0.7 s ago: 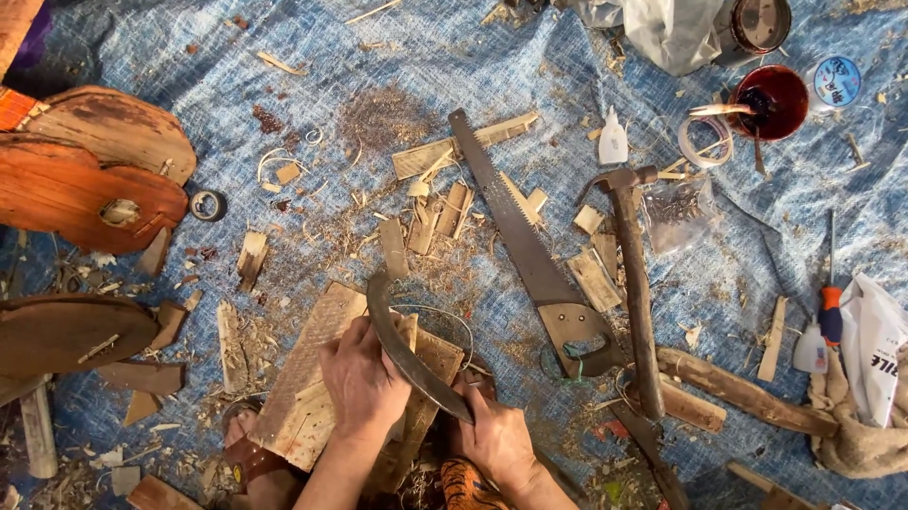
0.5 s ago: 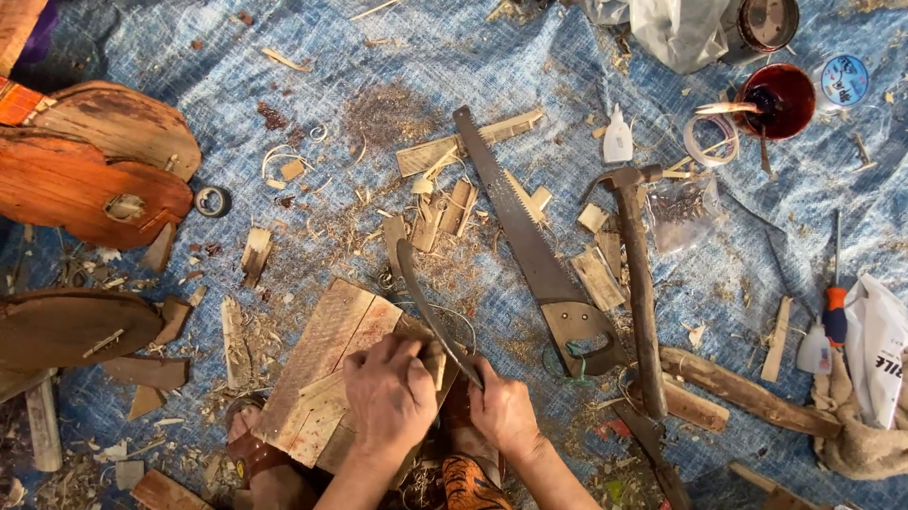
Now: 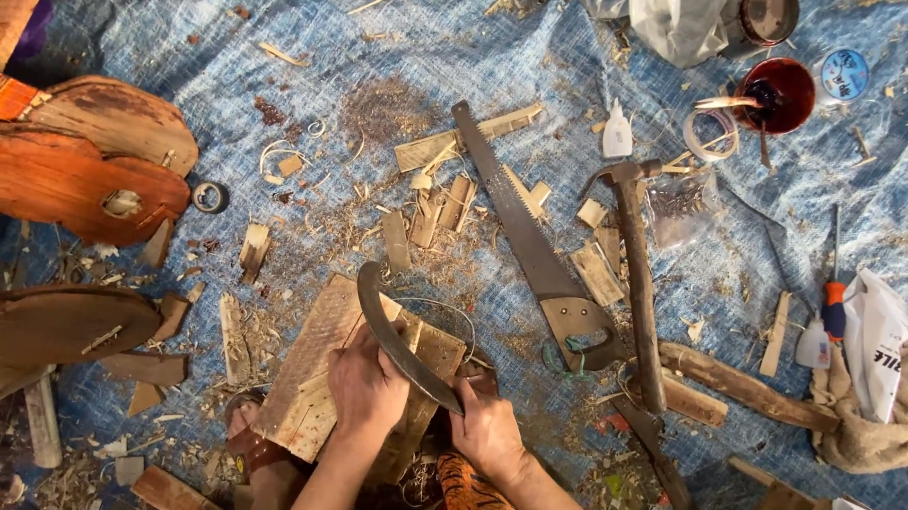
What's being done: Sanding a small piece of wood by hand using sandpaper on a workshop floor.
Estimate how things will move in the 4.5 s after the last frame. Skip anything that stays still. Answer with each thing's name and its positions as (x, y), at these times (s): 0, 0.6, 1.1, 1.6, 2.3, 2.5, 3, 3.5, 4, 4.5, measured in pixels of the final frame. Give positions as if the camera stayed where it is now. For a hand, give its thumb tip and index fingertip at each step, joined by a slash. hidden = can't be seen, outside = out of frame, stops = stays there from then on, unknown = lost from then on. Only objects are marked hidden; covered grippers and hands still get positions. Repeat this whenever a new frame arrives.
curved sickle-like knife: (403, 357) (401, 371) (396, 362) (426, 328) (429, 304) (463, 302) (459, 338) (451, 351) (452, 364) (448, 363)
small flat pale wood piece: (407, 331) (407, 337) (406, 338) (417, 355) (421, 378) (401, 374) (394, 357) (415, 354) stops
left hand: (392, 338)/(410, 352) (401, 337)/(410, 346) (372, 347)/(408, 360) (398, 347)/(424, 347) (383, 345)/(429, 361) (363, 341)/(414, 338) (407, 358)/(402, 344) (416, 362)/(413, 345) stops
right hand: (460, 399)/(453, 373) (459, 406)/(453, 384) (450, 396)/(443, 378) (466, 381)/(463, 357) (466, 359)/(464, 342) (482, 363)/(473, 350) (488, 420)/(490, 383) (481, 439)/(483, 397) (486, 439)/(493, 398) (483, 441)/(492, 399)

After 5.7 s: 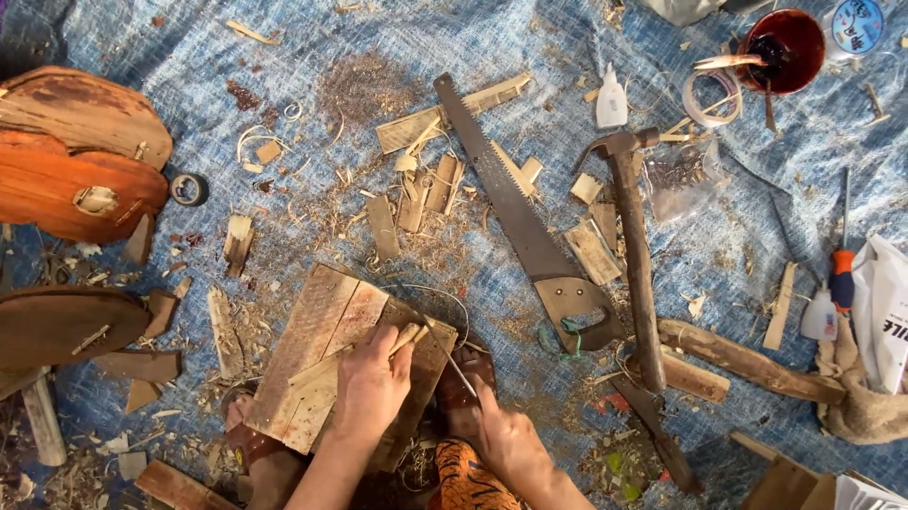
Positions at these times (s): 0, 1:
curved sickle-like knife: (447, 356) (422, 354)
small flat pale wood piece: (406, 339) (426, 334)
left hand: (399, 337)/(380, 314) (398, 351)/(396, 340)

